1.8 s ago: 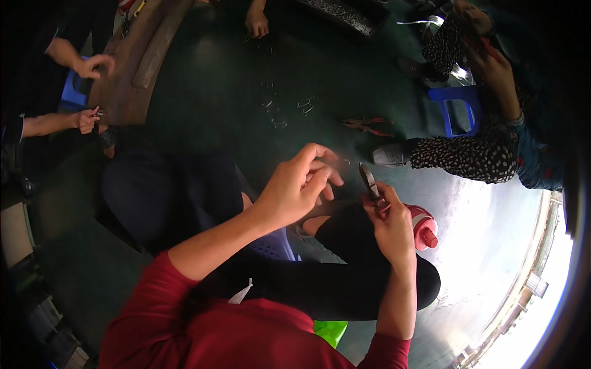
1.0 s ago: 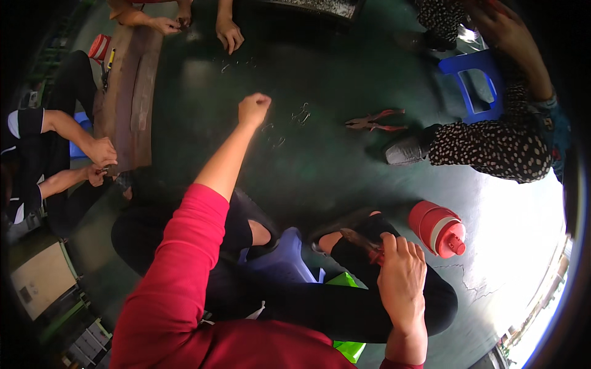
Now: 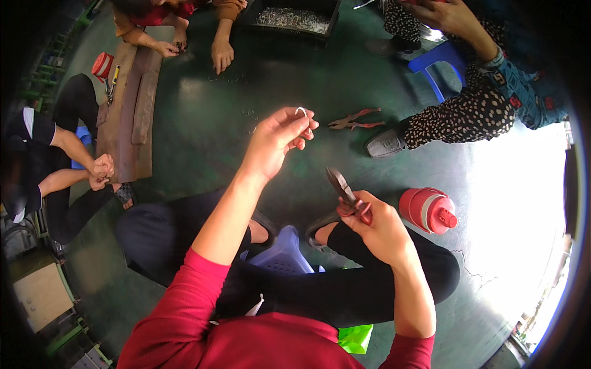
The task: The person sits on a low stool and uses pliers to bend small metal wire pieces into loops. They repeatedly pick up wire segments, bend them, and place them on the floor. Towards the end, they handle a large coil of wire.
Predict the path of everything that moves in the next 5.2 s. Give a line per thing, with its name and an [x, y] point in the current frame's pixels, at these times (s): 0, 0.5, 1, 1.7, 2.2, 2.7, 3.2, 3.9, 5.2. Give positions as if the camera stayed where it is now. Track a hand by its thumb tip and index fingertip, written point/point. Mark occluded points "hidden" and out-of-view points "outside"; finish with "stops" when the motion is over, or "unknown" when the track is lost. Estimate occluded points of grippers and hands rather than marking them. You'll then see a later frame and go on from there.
red-handled pliers: [349, 197] [331, 201] [319, 189] [326, 189] [328, 182] [342, 197] [343, 203] [342, 197] [340, 199]
small bent metal wire: [301, 111] [296, 141] [284, 130] [286, 150] [282, 152] [296, 171] [303, 178] [299, 169] [298, 168]
left hand: [304, 118]/[309, 116] [299, 141]/[301, 138] [286, 133]/[289, 126] [273, 145]/[258, 180] [270, 145]/[254, 186] [284, 160]/[268, 202] [291, 184]/[300, 177] [284, 166]/[291, 175] [287, 165]/[282, 188]
right hand: [346, 218]/[346, 202] [317, 222]/[317, 208] [308, 204]/[306, 198] [316, 206]/[321, 194] [335, 195]/[331, 174] [345, 207]/[344, 188] [341, 216]/[343, 199] [340, 208]/[344, 192] [338, 211]/[343, 195]

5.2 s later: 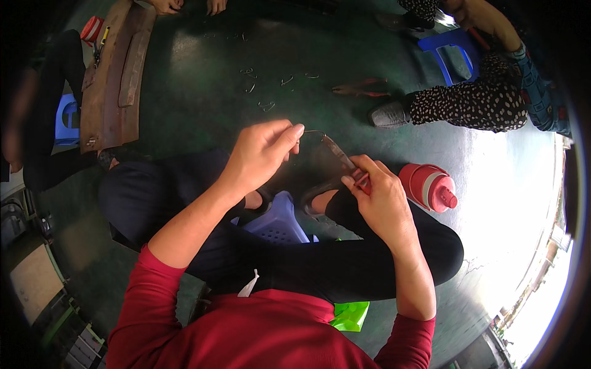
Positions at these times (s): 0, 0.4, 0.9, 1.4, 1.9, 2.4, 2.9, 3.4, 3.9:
red-handled pliers: [352, 167] [354, 165] [361, 171] [348, 169] [348, 171] [352, 173] [354, 172] [352, 158] [313, 159]
small bent metal wire: [310, 131] [311, 134] [315, 140] [317, 142] [316, 142] [321, 148] [324, 149] [320, 133] [276, 80]
left hand: [301, 126]/[291, 151] [300, 131]/[293, 154] [305, 137]/[298, 153] [299, 149]/[320, 143] [300, 149]/[321, 142] [301, 155]/[322, 149] [302, 157]/[317, 151] [299, 139]/[316, 131] [271, 82]/[291, 77]
right hand: [349, 180]/[354, 163] [365, 182]/[358, 156] [364, 182]/[362, 160] [339, 187]/[340, 171] [338, 188]/[337, 175] [341, 193]/[347, 184] [346, 179]/[348, 173] [352, 166]/[348, 152] [298, 181]/[284, 172]

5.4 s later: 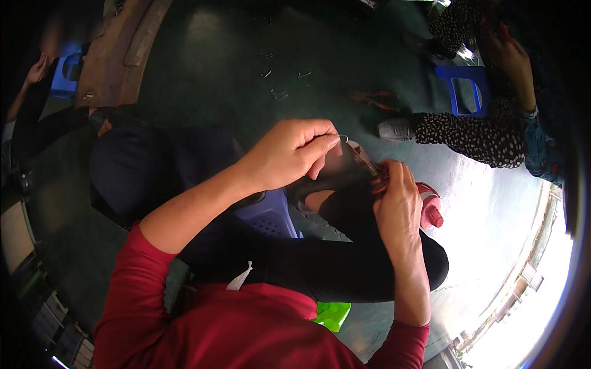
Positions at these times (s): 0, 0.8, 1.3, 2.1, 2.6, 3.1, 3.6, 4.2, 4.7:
red-handled pliers: [374, 170] [367, 173] [366, 174] [370, 177] [375, 178] [373, 177] [373, 171] [377, 189] [373, 198]
small bent metal wire: [343, 137] [338, 129] [340, 139] [344, 144] [353, 145] [354, 145] [352, 142] [348, 21] hidden
left hand: [335, 138]/[332, 157] [330, 130]/[338, 138] [331, 139]/[341, 145] [331, 146]/[346, 150] [345, 150]/[360, 153] [345, 156]/[357, 149] [338, 146]/[356, 140] [347, 28]/[343, 28] [296, 71]/[295, 69]
right hand: [385, 190]/[385, 166] [364, 191]/[365, 177] [357, 193]/[358, 179] [358, 194]/[361, 189] [361, 192]/[364, 185] [365, 186]/[366, 177] [364, 185]/[366, 166] [395, 205]/[391, 186] [393, 210]/[388, 195]

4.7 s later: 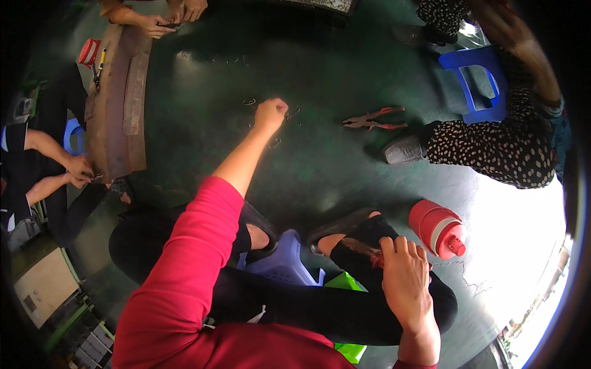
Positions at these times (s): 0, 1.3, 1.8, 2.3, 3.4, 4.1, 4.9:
red-handled pliers: [371, 254] [352, 255] [340, 254] [342, 254] [355, 242] [351, 238] [340, 260]
small bent metal wire: hidden [298, 226] [296, 228] [306, 229] [321, 227] [295, 212] [300, 211]
left hand: [286, 107]/[285, 105] [299, 234]/[318, 222] [291, 239]/[312, 231] [290, 239]/[312, 233] [292, 254]/[308, 240] [284, 221]/[302, 212] [257, 214]/[289, 197]
right hand: [393, 264]/[388, 249] [350, 276]/[354, 251] [337, 276]/[339, 253] [336, 276]/[338, 252] [349, 249]/[346, 242] [339, 255]/[338, 234] [323, 282]/[324, 265]

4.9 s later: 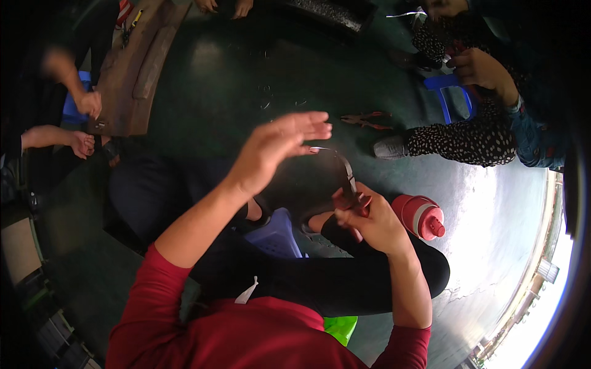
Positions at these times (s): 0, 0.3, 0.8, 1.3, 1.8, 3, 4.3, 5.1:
red-handled pliers: [352, 193] [353, 188] [352, 190] [352, 190] [350, 190] [359, 190] [339, 186] [341, 195]
small bent metal wire: [322, 149] [329, 155] [330, 158] [335, 161] [336, 160] [314, 151] [318, 147] [317, 154]
left hand: [306, 124]/[327, 120] [319, 155]/[332, 154] [319, 159]/[333, 161] [319, 167]/[336, 165] [319, 168]/[337, 165] [313, 138]/[321, 136] [313, 148]/[318, 141] [319, 146]/[334, 152]
right hand: [337, 214]/[336, 202] [344, 204]/[345, 192] [342, 207]/[343, 193] [339, 199]/[345, 196] [336, 197]/[340, 192] [359, 202]/[355, 183] [355, 203]/[346, 174] [334, 207]/[339, 196]

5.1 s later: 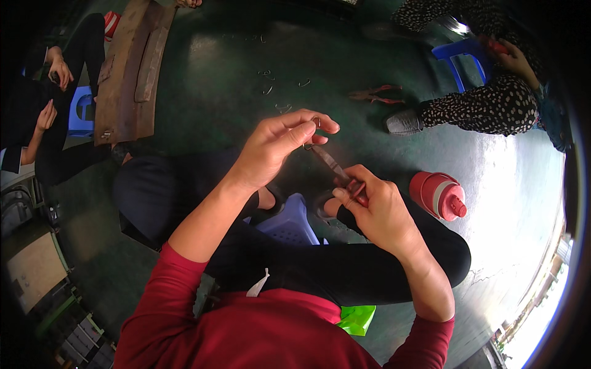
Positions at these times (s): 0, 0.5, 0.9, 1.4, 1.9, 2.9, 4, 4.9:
red-handled pliers: [345, 179] [336, 173] [341, 166] [358, 179] [365, 181] [380, 158] [361, 154] [369, 162]
small bent metal wire: [312, 134] [300, 123] [300, 122] [285, 91] hidden hidden hidden hidden
small bent metal wire: hidden hidden hidden hidden hidden [323, 74] [324, 116] [339, 129]
left hand: [310, 123]/[330, 129] [298, 109]/[321, 116] [299, 102]/[317, 110] [282, 76]/[285, 79] [280, 45]/[281, 48] [316, 75]/[323, 72] [314, 115]/[326, 115] [319, 136]/[347, 125]
right hand: [338, 193]/[344, 179] [325, 188]/[327, 183] [333, 184]/[337, 176] [369, 192]/[368, 177] [377, 193]/[375, 180] [374, 169]/[375, 154] [355, 171]/[357, 148] [350, 181]/[357, 167]

